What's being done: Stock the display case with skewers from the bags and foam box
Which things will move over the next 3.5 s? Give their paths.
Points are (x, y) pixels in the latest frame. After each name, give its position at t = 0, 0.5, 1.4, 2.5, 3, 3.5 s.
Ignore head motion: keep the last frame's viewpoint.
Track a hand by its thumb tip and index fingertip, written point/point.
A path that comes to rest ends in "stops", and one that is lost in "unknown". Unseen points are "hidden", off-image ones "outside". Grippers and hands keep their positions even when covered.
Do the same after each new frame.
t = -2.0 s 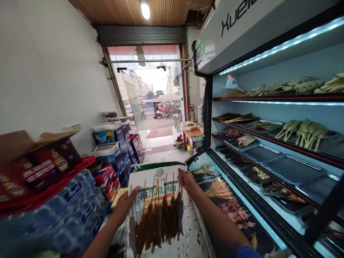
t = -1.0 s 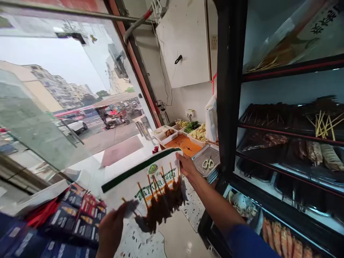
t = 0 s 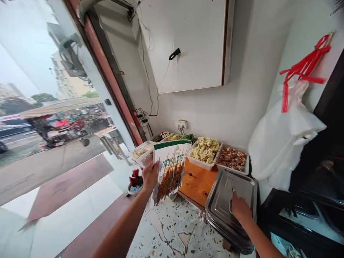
white and green plastic skewer bag: (170, 171) (187, 156) (185, 173) (176, 168) (170, 171) (157, 175)
green-handled scissors: (233, 199) (202, 168) (209, 174) hidden (193, 181) (193, 181)
bunch of yellow chicken feet skewers: (169, 179) hidden hidden (175, 170) (161, 175) (155, 181)
green and white plastic bag top strip: hidden hidden hidden (193, 153) (199, 155) (185, 163)
left hand: (158, 163)/(157, 171) (184, 155)/(186, 154) (199, 161)/(202, 158) (175, 156)/(173, 160) (155, 165)/(154, 171) (155, 161)/(153, 168)
right hand: (236, 202)/(233, 197) (198, 172)/(202, 171) (206, 176)/(212, 184) (172, 147)/(175, 150) (201, 139)/(204, 140) (167, 167)/(167, 167)

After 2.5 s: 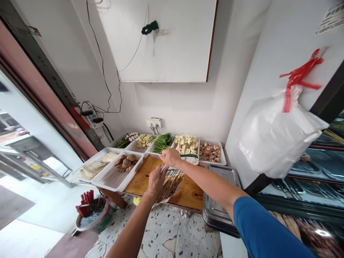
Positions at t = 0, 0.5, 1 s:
white and green plastic skewer bag: (169, 183) (162, 190) (150, 205)
bunch of yellow chicken feet skewers: (169, 186) (154, 202) (148, 216)
green and white plastic bag top strip: (188, 158) (189, 159) (186, 175)
left hand: (166, 168)/(163, 173) (142, 190)/(140, 199) (141, 185)/(139, 195)
right hand: (159, 156)/(163, 160) (191, 140)/(193, 141) (163, 188)/(161, 187)

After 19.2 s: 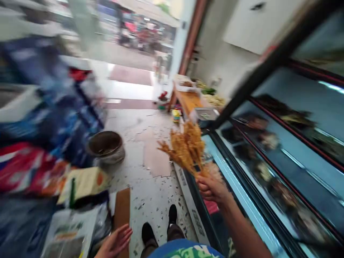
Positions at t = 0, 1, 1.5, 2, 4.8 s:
bunch of yellow chicken feet skewers: (187, 150) hidden hidden (333, 243) hidden
sliding glass display lid: hidden (229, 173) (229, 172) (242, 196) outside

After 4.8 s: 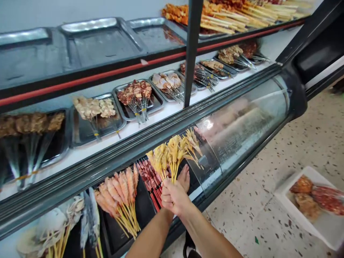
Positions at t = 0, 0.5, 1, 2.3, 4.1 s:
bunch of yellow chicken feet skewers: hidden (177, 151) hidden (187, 153) (187, 156)

